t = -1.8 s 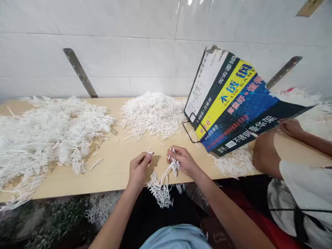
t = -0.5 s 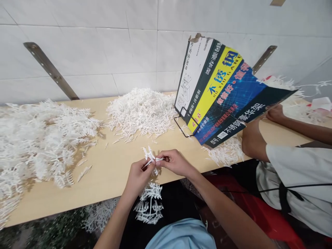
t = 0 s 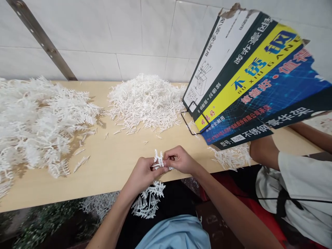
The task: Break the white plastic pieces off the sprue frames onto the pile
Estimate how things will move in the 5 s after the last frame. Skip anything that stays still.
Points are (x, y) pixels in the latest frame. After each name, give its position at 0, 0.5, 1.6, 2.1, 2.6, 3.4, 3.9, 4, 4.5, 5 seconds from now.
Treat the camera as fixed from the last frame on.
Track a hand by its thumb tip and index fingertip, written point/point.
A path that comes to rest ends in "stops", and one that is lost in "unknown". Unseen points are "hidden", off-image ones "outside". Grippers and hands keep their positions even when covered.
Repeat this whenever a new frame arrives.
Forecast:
white plastic sprue frame: (154, 181) (152, 177) (154, 178) (149, 175) (147, 174) (152, 175) (151, 184) (148, 181) stops
left hand: (168, 170)/(159, 175) (163, 167)/(153, 177) (160, 162)/(150, 174) (150, 151)/(148, 162) (148, 149)/(151, 152) (162, 159)/(160, 161) (161, 163)/(155, 174) (158, 160)/(150, 173) (153, 152)/(149, 162) (150, 147)/(149, 157)
right hand: (159, 164)/(166, 167) (167, 146)/(165, 143) (168, 152)/(177, 161) (175, 146)/(170, 148) (155, 155)/(154, 146) (160, 152)/(160, 158) (174, 139)/(170, 146) (171, 136)/(168, 139) (151, 153)/(156, 162) (163, 138)/(164, 128)

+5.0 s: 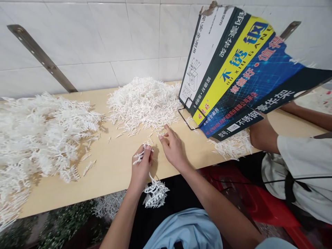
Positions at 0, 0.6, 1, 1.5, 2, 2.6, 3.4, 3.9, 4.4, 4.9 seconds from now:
white plastic sprue frame: (151, 176) (159, 189) (174, 178) (163, 186) (166, 181) (162, 179) (165, 176) (165, 177) (163, 174) (162, 176)
left hand: (150, 145)/(151, 155) (153, 160)/(149, 147) (166, 193)/(162, 181) (153, 170)/(155, 177) (159, 165)/(160, 167) (155, 161)/(155, 167) (157, 160)/(155, 167) (157, 159)/(156, 167) (154, 156)/(153, 164) (154, 158)/(153, 168)
right hand: (162, 136)/(162, 126) (155, 184)/(154, 183) (171, 173)/(173, 173) (183, 192)/(175, 189) (176, 154)/(168, 155) (157, 160)/(161, 162) (161, 152)/(162, 159) (159, 154)/(165, 162) (155, 157)/(151, 151) (155, 160)/(157, 163)

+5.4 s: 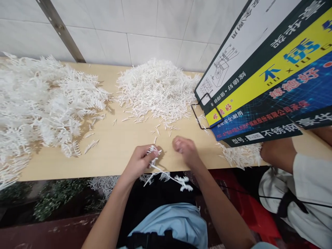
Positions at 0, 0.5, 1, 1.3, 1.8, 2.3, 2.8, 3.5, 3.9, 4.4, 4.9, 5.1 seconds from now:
white plastic sprue frame: (162, 172) (160, 167) (162, 172) (160, 171) (164, 178) (161, 170) (161, 175) (161, 172) (160, 173) (146, 181) (143, 197) (142, 196)
left hand: (159, 152)/(151, 160) (154, 146)/(155, 150) (154, 150)/(154, 155) (154, 150)/(155, 155) (162, 155)/(157, 163) (154, 149)/(153, 154) (162, 156)/(154, 165) (157, 152)/(152, 162) (155, 153)/(151, 162) (139, 155)/(140, 160) (130, 182)/(129, 192) (132, 183)/(130, 194)
right hand: (176, 141)/(178, 150) (160, 145)/(156, 141) (155, 153)/(153, 157) (156, 154)/(158, 160) (163, 156)/(172, 162) (152, 156)/(154, 160) (161, 150)/(167, 160) (161, 144)/(160, 153) (153, 151)/(158, 157) (177, 138)/(176, 151) (158, 162)/(153, 166) (156, 135)/(151, 133)

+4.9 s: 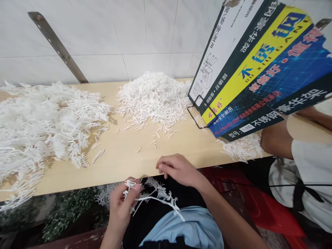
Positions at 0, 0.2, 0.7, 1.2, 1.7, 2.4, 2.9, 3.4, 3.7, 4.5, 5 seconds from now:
white plastic sprue frame: (151, 197) (151, 197) (154, 191) (164, 164) (165, 164) (174, 167) (182, 168) (183, 166) (180, 166) (172, 164) (172, 159)
left hand: (138, 184)/(138, 193) (140, 184)/(139, 196) (142, 176)/(143, 184) (161, 143)/(158, 133) (160, 145)/(162, 134) (166, 144)/(167, 143) (171, 155)/(165, 162) (158, 138)/(160, 136) (168, 147)/(169, 144) (166, 143)/(166, 133) (162, 141)/(163, 146)
right hand: (162, 162)/(158, 167) (157, 137)/(153, 135) (155, 118)/(152, 122) (160, 140)/(159, 137) (158, 142)/(158, 137) (168, 144)/(166, 145) (172, 152)/(175, 156) (173, 141)/(178, 146) (169, 144)/(169, 148) (167, 138)/(167, 140) (165, 140)/(165, 143)

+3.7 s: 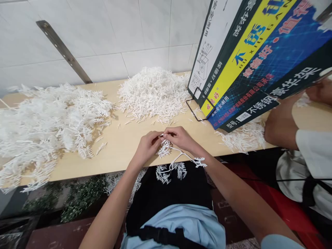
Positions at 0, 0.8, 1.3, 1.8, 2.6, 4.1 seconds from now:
white plastic sprue frame: (175, 156) (168, 155) (167, 149) (172, 150) (171, 153) (175, 151)
left hand: (163, 139)/(165, 137) (161, 135)/(163, 126) (158, 133)/(159, 138) (164, 138)/(164, 142) (160, 136)/(161, 141) (155, 130)/(158, 136)
right hand: (164, 136)/(166, 140) (162, 130)/(163, 133) (161, 132)/(161, 135) (164, 136)/(167, 140) (163, 137)/(167, 140) (167, 130)/(169, 133)

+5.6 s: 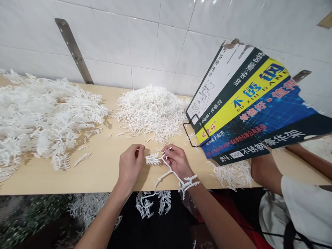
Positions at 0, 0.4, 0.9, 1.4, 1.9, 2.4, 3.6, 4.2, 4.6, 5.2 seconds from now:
white plastic sprue frame: (167, 176) (166, 175) (165, 174) (161, 179) (161, 181) (155, 194) (158, 191) (156, 191) (159, 185) (157, 182)
left hand: (143, 143)/(145, 147) (150, 145)/(152, 158) (152, 156)/(149, 152) (150, 158)/(153, 147) (154, 156)/(156, 157) (154, 171)/(147, 180) (154, 169)/(149, 179) (154, 166)/(149, 177) (156, 162)/(157, 168) (149, 153)/(148, 164)
right hand: (165, 150)/(165, 150) (164, 151)/(164, 148) (165, 149)/(168, 148) (153, 158)/(152, 159) (156, 155)/(157, 156) (168, 145)/(168, 151) (162, 148)/(162, 146) (176, 143)/(170, 146) (157, 154)/(157, 162) (152, 161)/(150, 161)

